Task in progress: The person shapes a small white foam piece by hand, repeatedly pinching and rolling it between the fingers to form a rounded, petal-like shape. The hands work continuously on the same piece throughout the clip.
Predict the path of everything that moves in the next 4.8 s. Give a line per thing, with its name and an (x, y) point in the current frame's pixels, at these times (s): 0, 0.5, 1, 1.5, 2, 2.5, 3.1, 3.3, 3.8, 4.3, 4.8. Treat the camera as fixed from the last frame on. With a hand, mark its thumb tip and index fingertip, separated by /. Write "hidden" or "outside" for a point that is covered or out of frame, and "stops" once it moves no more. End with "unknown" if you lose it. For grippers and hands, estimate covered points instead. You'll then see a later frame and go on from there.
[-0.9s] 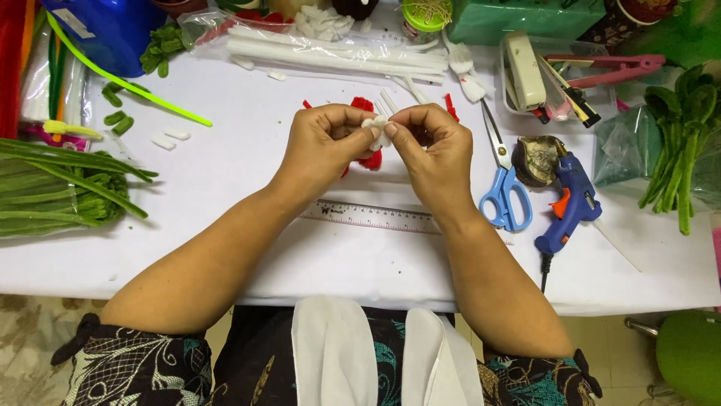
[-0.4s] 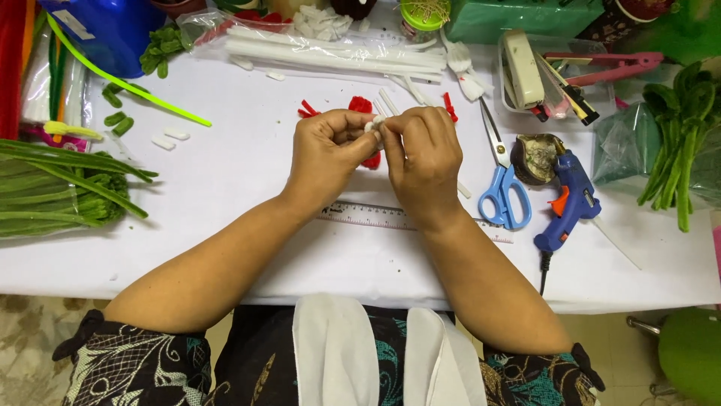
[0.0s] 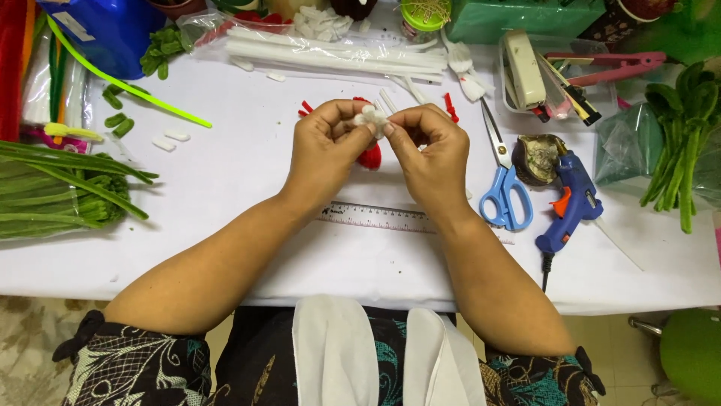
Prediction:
small white craft flower piece: (372, 121) (379, 134) (374, 129) (378, 133) (376, 131) (381, 129) (378, 133) (374, 126) (378, 131) stops
left hand: (374, 128)/(373, 110) (378, 141)/(383, 131) (375, 136)/(379, 129) (380, 138)/(382, 130) (375, 132)/(380, 125) (377, 135)/(382, 127) (379, 135)/(383, 132) (370, 130)/(374, 124) (379, 140)/(383, 129) (375, 142)/(382, 133) (376, 139)/(382, 124)
right hand: (387, 123)/(389, 123) (390, 125)/(392, 126) (384, 113)/(382, 128) (389, 129)/(390, 132) (385, 119)/(386, 125) (392, 126)/(393, 125) (389, 120)/(390, 128) (393, 120)/(390, 126) (393, 127)/(392, 133) (387, 125)/(387, 134) (393, 130)/(391, 138)

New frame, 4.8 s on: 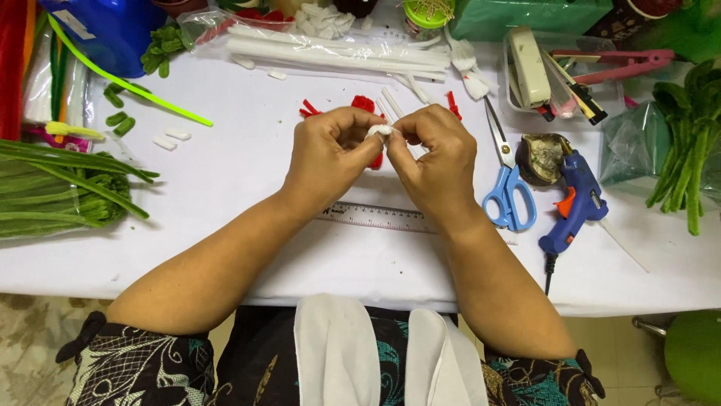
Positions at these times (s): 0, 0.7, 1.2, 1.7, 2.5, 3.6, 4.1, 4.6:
small white craft flower piece: (380, 132) (380, 127) (387, 132) (392, 134) (385, 129) (387, 134) (399, 127) (393, 134)
left hand: (378, 138)/(383, 123) (377, 137)/(379, 117) (381, 144)/(388, 127) (383, 142)/(392, 120) (382, 130)/(389, 129) (379, 130)/(383, 134) (385, 130)/(392, 135) (391, 132)/(396, 137)
right hand: (394, 129)/(392, 137) (396, 127)/(394, 133) (406, 124)/(400, 134) (403, 133)/(405, 138) (389, 130)/(389, 134) (384, 139)/(389, 138) (397, 134)/(405, 133) (382, 155)/(392, 145)

